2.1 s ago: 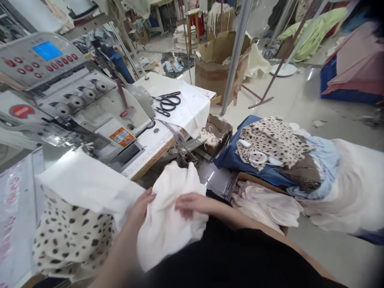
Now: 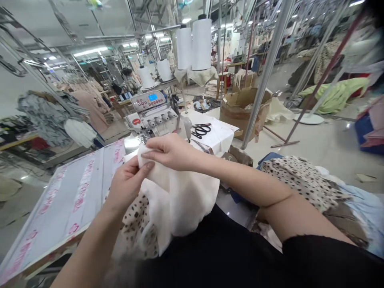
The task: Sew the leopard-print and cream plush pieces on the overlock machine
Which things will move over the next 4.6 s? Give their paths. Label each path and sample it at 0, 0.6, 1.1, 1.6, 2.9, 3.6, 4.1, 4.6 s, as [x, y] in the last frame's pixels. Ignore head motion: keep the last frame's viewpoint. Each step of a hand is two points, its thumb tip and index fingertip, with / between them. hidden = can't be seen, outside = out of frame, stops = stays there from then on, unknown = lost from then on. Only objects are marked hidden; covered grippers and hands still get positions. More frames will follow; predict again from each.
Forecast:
cream plush piece: [180, 196] [48, 217] [124, 215] [130, 201] [139, 189] stops
right hand: [143, 154]/[155, 158] [153, 193]/[158, 189] [163, 244]/[172, 244] [143, 177]/[142, 167] [155, 187]/[155, 191] [149, 147]/[150, 147] stops

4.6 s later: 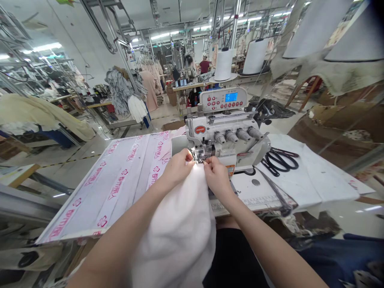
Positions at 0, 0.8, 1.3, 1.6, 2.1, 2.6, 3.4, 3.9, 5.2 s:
cream plush piece: [181, 228] [183, 223] [186, 220] [183, 220] [182, 214] [181, 217] [168, 205] [176, 236] [178, 228]
leopard-print piece with cream panel: [150, 222] [150, 222] [150, 222] [150, 222] hidden hidden [122, 212] [135, 268] outside
left hand: [192, 162]/[192, 161] [188, 166]/[184, 168] [189, 160]/[185, 164] [186, 152]/[184, 154] [184, 139]/[182, 141] [155, 214]/[154, 211] [151, 269]/[158, 253] [130, 252]/[131, 244] outside
right hand: [207, 164]/[205, 166] [202, 224]/[213, 233] [212, 228]/[224, 242] [210, 212]/[224, 223] [206, 187]/[214, 197] [214, 284]/[205, 271] outside/[180, 278] outside outside

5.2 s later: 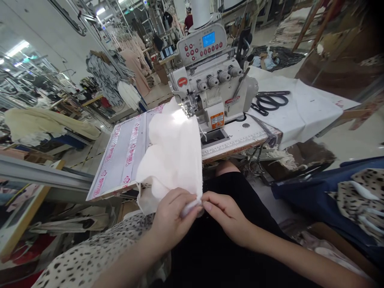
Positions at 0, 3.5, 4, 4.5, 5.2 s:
cream plush piece: [174, 156] [155, 133] [155, 124] [161, 125] [166, 122]
leopard-print piece with cream panel: [146, 196] hidden hidden [146, 148] [147, 155]
right hand: [203, 203]/[199, 213] [206, 141]/[198, 145] [199, 127]/[192, 130] [194, 138]/[195, 133] [170, 152]/[169, 153]

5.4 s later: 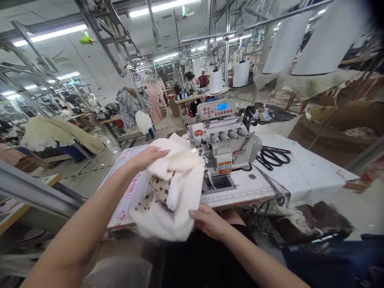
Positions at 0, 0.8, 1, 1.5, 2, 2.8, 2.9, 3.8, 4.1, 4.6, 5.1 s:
cream plush piece: [179, 176] [172, 179] [174, 179] [178, 175] [186, 183] [178, 176] [178, 175] [178, 190] [176, 183] [182, 182] [187, 189]
left hand: [170, 154]/[169, 162] [187, 208]/[182, 209] [182, 206]/[180, 209] [207, 180]/[206, 181] [202, 162]/[202, 164] [202, 180]/[204, 178] [202, 209]/[206, 208] [162, 188]/[161, 189] [191, 218]/[193, 211] [207, 224]/[205, 230] [196, 168]/[197, 166]
right hand: [189, 209]/[182, 211] [185, 205]/[179, 204] [207, 199]/[207, 184] [204, 188]/[207, 197] [205, 191]/[213, 203] [207, 185]/[214, 195] [206, 189]/[208, 193] [198, 210]/[190, 207] [199, 211]/[197, 209] [208, 210]/[205, 216] [209, 207]/[207, 212]

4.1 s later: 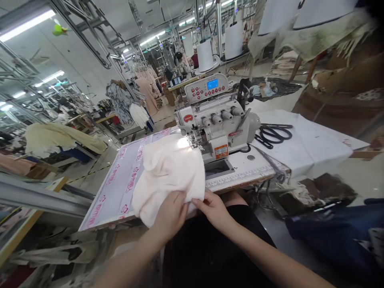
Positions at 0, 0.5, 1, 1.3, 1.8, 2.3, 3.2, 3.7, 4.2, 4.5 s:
cream plush piece: [169, 174] [174, 174] [181, 180] [182, 179] [178, 174] [179, 173] [173, 180] [171, 183] [175, 184] [175, 185]
left hand: [187, 207]/[188, 200] [201, 212]/[200, 218] [188, 157]/[189, 155] [187, 156]/[188, 151] [185, 145]/[185, 150] [184, 148]/[185, 145] [196, 261]/[195, 237] [189, 256]/[200, 249] [198, 271]/[209, 264] [198, 274]/[210, 271]
right hand: [194, 200]/[192, 198] [204, 198]/[200, 204] [204, 195]/[203, 199] [208, 197]/[208, 208] [202, 178]/[215, 187] [200, 181]/[203, 177] [195, 242]/[189, 231] [198, 266]/[200, 261] [209, 278]/outside [211, 274]/outside

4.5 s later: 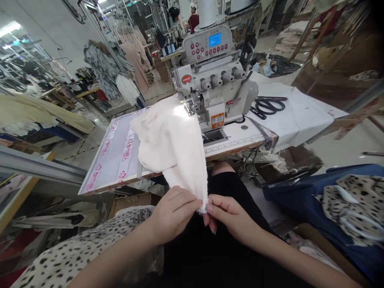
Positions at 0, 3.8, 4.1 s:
cream plush piece: [173, 142] [159, 131] [158, 127]
right hand: [204, 205]/[208, 221] [211, 162]/[206, 169] [208, 150]/[203, 158]

